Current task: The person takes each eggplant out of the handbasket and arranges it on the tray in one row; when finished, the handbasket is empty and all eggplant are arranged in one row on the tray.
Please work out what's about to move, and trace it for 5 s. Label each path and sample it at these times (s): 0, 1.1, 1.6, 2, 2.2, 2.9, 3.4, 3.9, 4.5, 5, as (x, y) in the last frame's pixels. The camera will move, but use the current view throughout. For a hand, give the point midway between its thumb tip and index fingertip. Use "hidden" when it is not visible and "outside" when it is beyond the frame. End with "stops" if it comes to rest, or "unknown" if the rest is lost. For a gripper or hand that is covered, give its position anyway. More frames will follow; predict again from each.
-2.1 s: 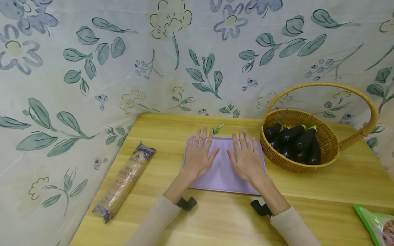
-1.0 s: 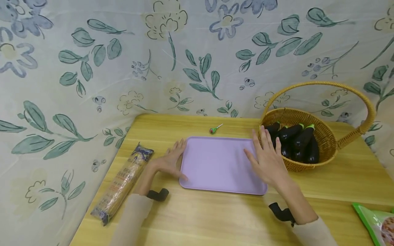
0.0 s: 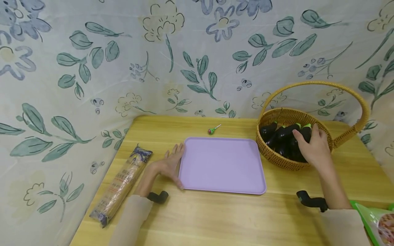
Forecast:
dark purple eggplant with green stem: (303, 135) (302, 133) (302, 132) (301, 130) (299, 131) (256, 144) (219, 151) (194, 158) (189, 158) (183, 153)
right hand: (312, 127) (307, 129) (308, 128) (307, 127) (305, 127) (259, 142) (224, 152) (200, 159) (194, 158) (186, 154)

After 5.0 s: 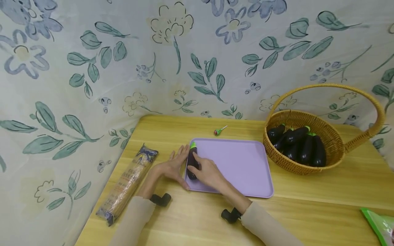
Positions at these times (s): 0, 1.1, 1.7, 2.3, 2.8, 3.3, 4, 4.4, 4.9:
dark purple eggplant with green stem: (192, 161) (194, 162) (199, 162) (214, 157) stops
right hand: (194, 160) (195, 160) (200, 158) (234, 143) (283, 123) (313, 120) (310, 125) (307, 125) (305, 128)

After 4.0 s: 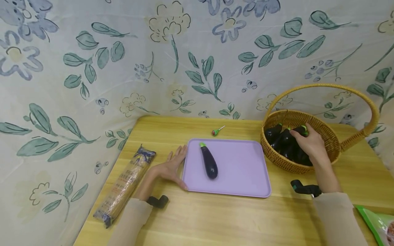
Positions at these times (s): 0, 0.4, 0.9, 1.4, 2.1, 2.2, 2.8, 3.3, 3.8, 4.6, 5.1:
dark purple eggplant with green stem: (292, 135) (292, 135) (292, 136) (294, 135) (297, 134) (297, 135) (268, 150) (223, 160) (208, 162) (202, 163) (202, 162)
right hand: (306, 125) (304, 125) (301, 128) (303, 126) (306, 127) (305, 130) (273, 147) (226, 157) (210, 159) (205, 160) (205, 159)

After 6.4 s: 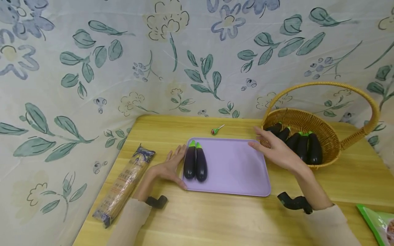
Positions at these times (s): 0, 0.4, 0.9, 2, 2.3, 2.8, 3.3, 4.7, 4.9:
slender curved dark eggplant with green stem: (275, 129) (275, 129) (275, 129) (272, 133) (273, 133) (276, 133) (280, 134) (247, 154) (229, 158)
right hand: (255, 134) (283, 121) (283, 121) (276, 126) (277, 126) (284, 128) (290, 134) (260, 159) (241, 162)

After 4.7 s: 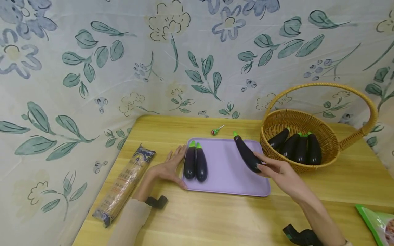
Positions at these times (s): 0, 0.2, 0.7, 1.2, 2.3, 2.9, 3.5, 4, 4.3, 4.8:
slender curved dark eggplant with green stem: (247, 154) (230, 157) (215, 160) (211, 162) (211, 161) (212, 161) (213, 162) (214, 161) stops
right hand: (260, 159) (241, 163) (224, 165) (220, 167) (216, 166) (216, 164) (218, 164) (218, 163) (220, 163) (227, 157)

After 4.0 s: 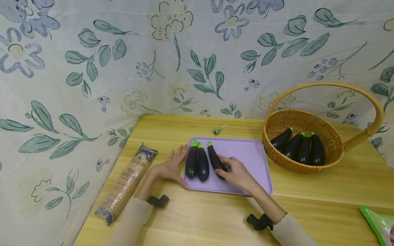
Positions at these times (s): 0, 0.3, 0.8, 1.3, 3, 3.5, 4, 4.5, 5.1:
dark purple eggplant with green stem: (318, 150) (318, 150) (318, 150) (318, 150) hidden hidden (315, 146) (312, 142) (298, 142)
right hand: (220, 163) (222, 162) (229, 157) (270, 135) unknown

